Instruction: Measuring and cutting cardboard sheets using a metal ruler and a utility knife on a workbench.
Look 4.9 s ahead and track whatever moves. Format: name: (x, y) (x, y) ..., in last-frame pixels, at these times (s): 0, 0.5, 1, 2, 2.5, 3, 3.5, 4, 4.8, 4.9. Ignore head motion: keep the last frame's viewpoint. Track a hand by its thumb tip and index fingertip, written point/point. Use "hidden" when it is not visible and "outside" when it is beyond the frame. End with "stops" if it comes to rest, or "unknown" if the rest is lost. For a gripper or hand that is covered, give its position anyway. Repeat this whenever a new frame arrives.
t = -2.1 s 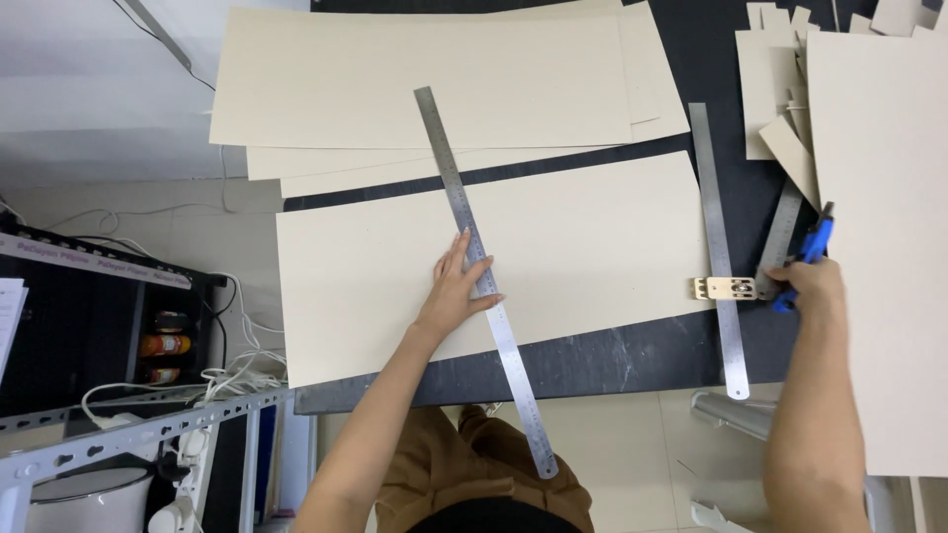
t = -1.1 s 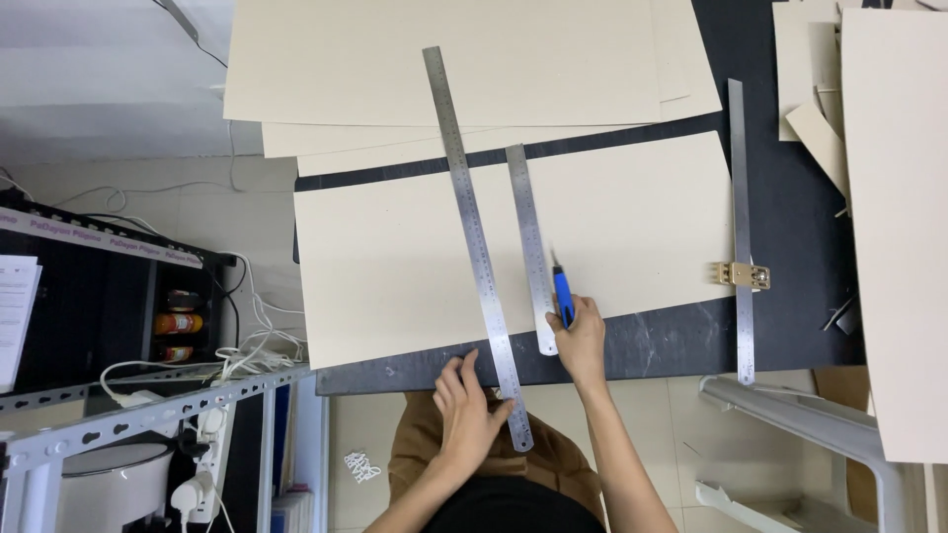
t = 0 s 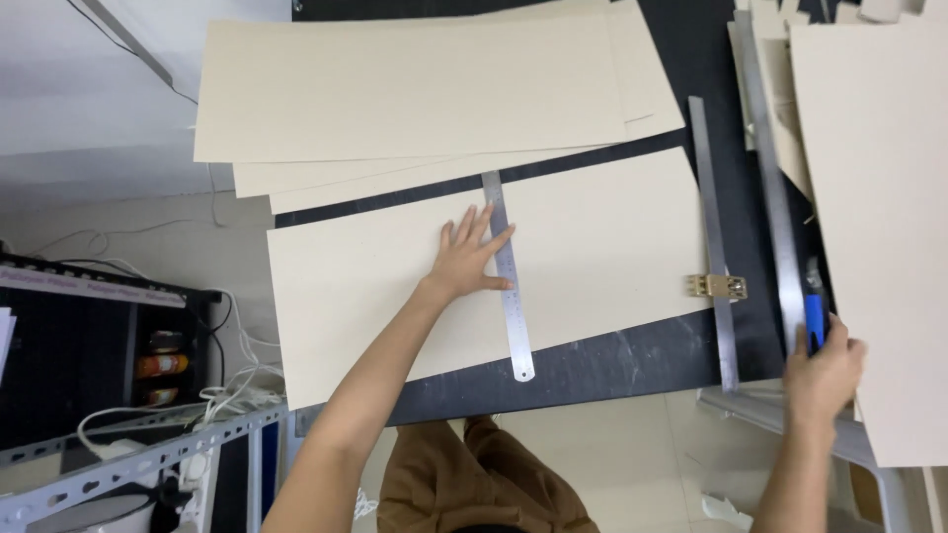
long steel ruler: (775, 200) (753, 204) stops
blue utility knife: (815, 312) (549, 347) (545, 357) (548, 352) (549, 352) (548, 353) (551, 339) (502, 202) (552, 299) (549, 257)
left hand: (512, 286)/(513, 223) (498, 314)/(494, 224) (502, 319)/(490, 225) (514, 318)/(500, 221) (516, 318)/(513, 234) (515, 318)/(513, 235) (510, 320)/(497, 222) stops
right hand: (792, 326)/(819, 315) (554, 390)/(560, 346) (553, 400)/(554, 356) (574, 413)/(554, 353) (576, 419)/(556, 354) (574, 420)/(554, 354) (573, 369)/(554, 323) (512, 228)/(503, 196) (570, 323)/(561, 298) (557, 264)/(551, 243)

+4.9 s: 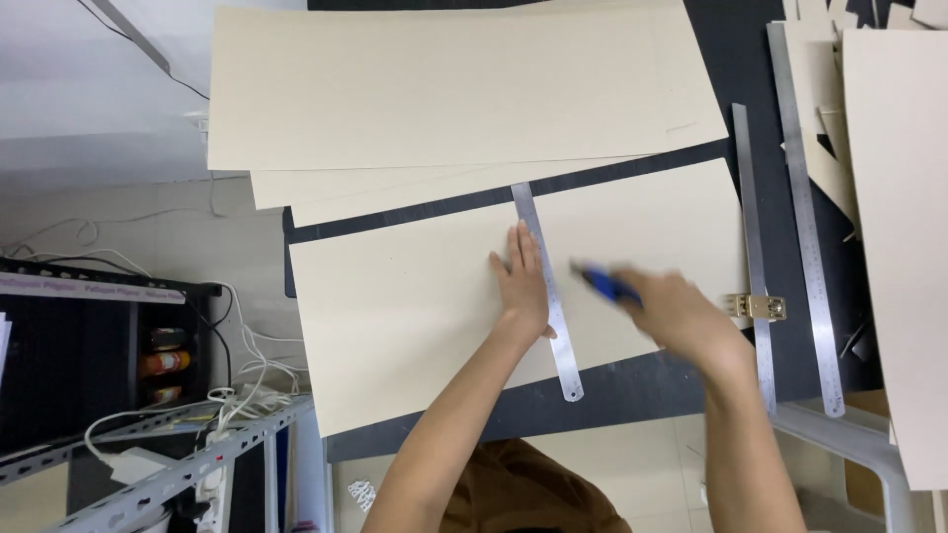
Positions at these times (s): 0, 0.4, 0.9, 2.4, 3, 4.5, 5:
short steel ruler: (547, 292) (546, 290) (546, 286) (512, 310) (502, 309) (518, 302) (518, 302)
blue utility knife: (604, 284) (546, 218) (607, 409) (601, 366) (559, 398) stops
left hand: (549, 337)/(534, 239) (536, 308)/(536, 237) (552, 340)/(535, 237) (515, 357)/(504, 256) (507, 362)/(490, 261) (523, 353)/(509, 250) (522, 354)/(525, 261)
right hand: (615, 294)/(604, 268) (558, 245)/(550, 214) (641, 436)/(610, 390) (598, 400)/(610, 361) (569, 445)/(566, 395) (584, 459)/(565, 395) (584, 458)/(567, 393)

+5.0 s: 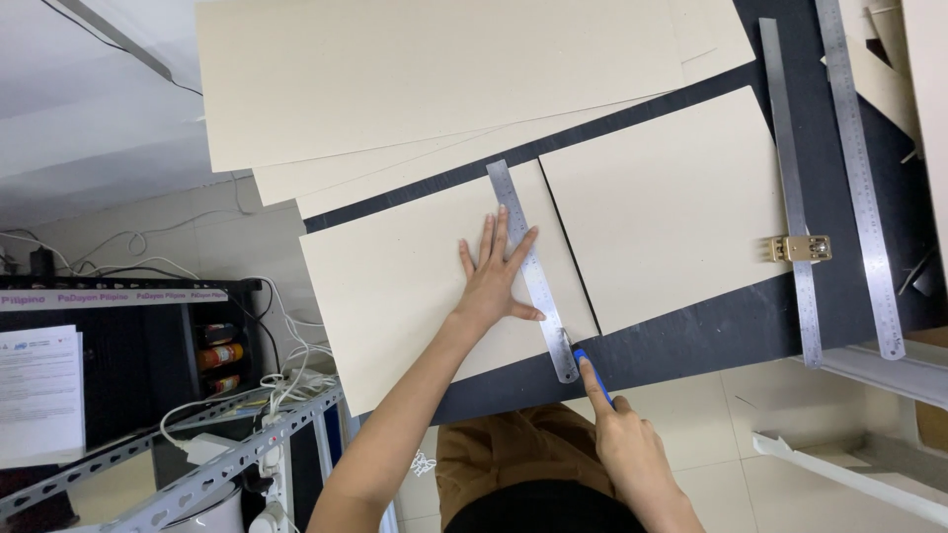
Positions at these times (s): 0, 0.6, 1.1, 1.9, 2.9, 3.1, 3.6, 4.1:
short steel ruler: (532, 271) (532, 271) (527, 277) (531, 276) (530, 277) (529, 277) (532, 277) (518, 251)
blue utility knife: (584, 366) (583, 365) (532, 224) (516, 191) (519, 194) (539, 251) (586, 298) (536, 260)
long beige cardboard sheet: (449, 287) (449, 287) (449, 287) (449, 287) (449, 287) (449, 287) (449, 287) (431, 293)
left hand: (541, 323)/(534, 228) (542, 323)/(532, 229) (538, 327)/(512, 228) (540, 325)/(515, 227) (537, 323)/(514, 226) (539, 324)/(515, 226) (538, 326)/(514, 224) (379, 331)/(336, 332)
right hand: (611, 422)/(588, 359) (611, 421)/(588, 359) (546, 270)/(534, 228) (529, 217)/(517, 185) (525, 220)/(514, 185) (552, 291)/(537, 252) (599, 328)/(596, 272) (554, 301)/(557, 284)

